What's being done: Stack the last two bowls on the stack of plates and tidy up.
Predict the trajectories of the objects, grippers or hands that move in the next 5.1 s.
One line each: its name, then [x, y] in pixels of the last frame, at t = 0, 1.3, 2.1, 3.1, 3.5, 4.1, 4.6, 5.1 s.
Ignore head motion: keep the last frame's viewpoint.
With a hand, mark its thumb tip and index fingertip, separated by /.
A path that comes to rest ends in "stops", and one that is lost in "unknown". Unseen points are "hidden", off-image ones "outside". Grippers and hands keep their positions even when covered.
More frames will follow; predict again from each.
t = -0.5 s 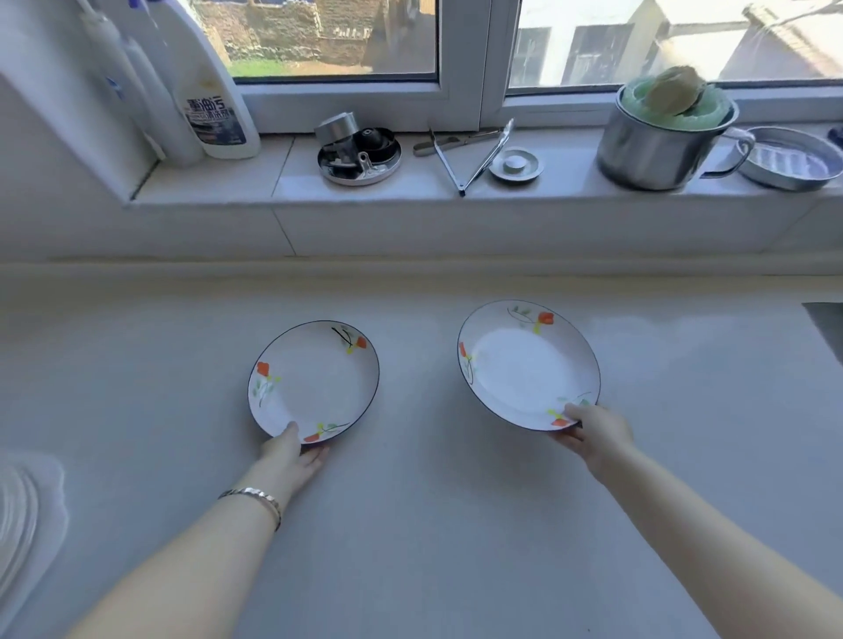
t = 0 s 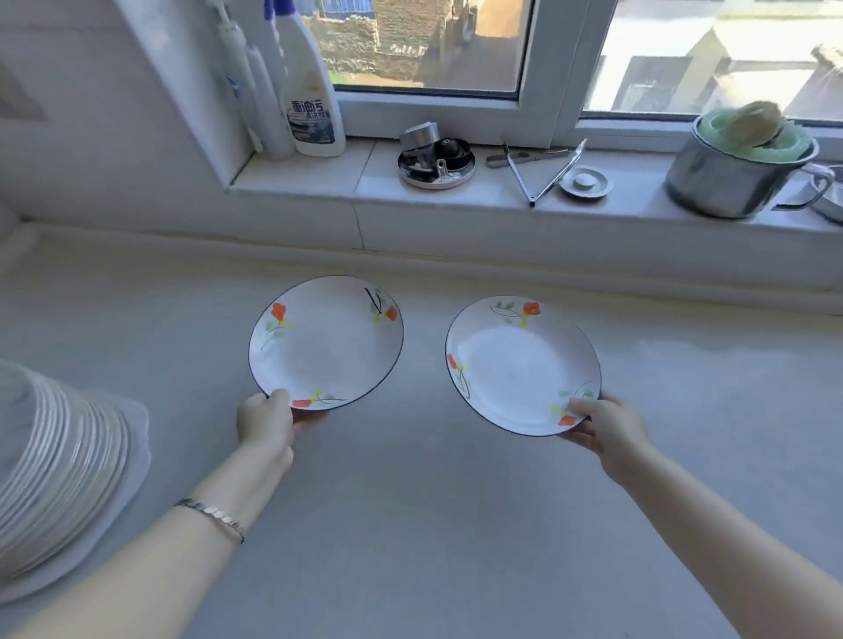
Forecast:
white floral bowl with black mark: [327, 343] outside outside outside outside outside outside outside
white floral bowl with blue rim: [523, 365] outside outside outside outside outside outside outside
stack of plates: [55, 474] [55, 474] [55, 474] [55, 474] [55, 474] [70, 521] [68, 515] [63, 426]
left hand: [288, 404]/[301, 388] outside outside outside outside outside outside outside
right hand: [568, 410]/[563, 393] outside outside outside/[71, 376] outside/[100, 436] [111, 464]/[114, 473] [110, 453]/[119, 465] [107, 375]/[118, 394]

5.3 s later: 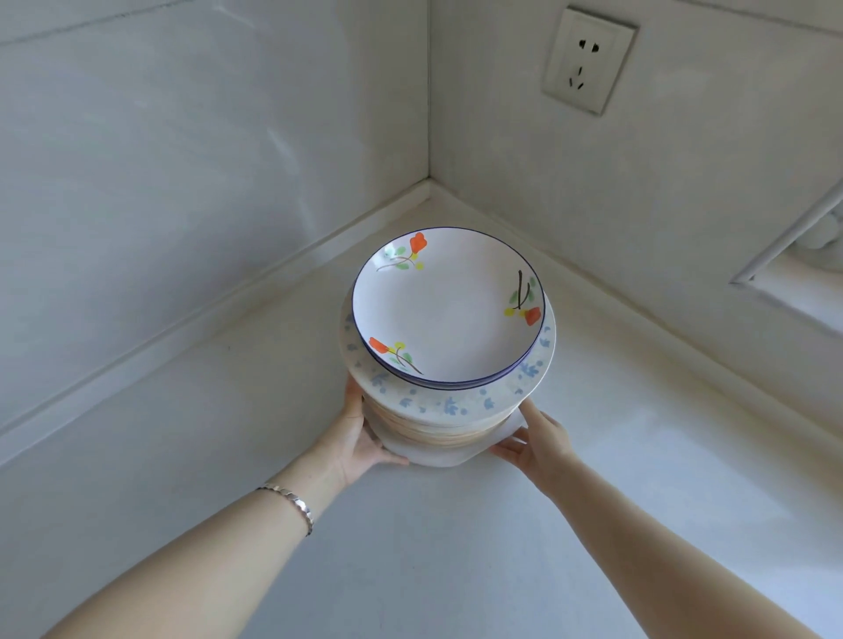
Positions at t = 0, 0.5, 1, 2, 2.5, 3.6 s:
white floral bowl with black mark: [448, 304] [454, 220] [471, 195] [466, 183] [469, 190] [468, 190]
white floral bowl with blue rim: [448, 385] [450, 273] [465, 247] stops
stack of plates: [447, 407] [448, 303] [461, 277] [457, 269] stops
left hand: [351, 365]/[394, 383] [373, 269]/[408, 287] [399, 242]/[424, 272] [415, 193]/[383, 161] [416, 213]/[417, 185] [411, 192]/[385, 197]
right hand: [510, 388]/[497, 407] [501, 304]/[496, 319] [517, 273]/[511, 291] [553, 239]/[549, 227] [510, 226]/[520, 211] [515, 222]/[520, 232]

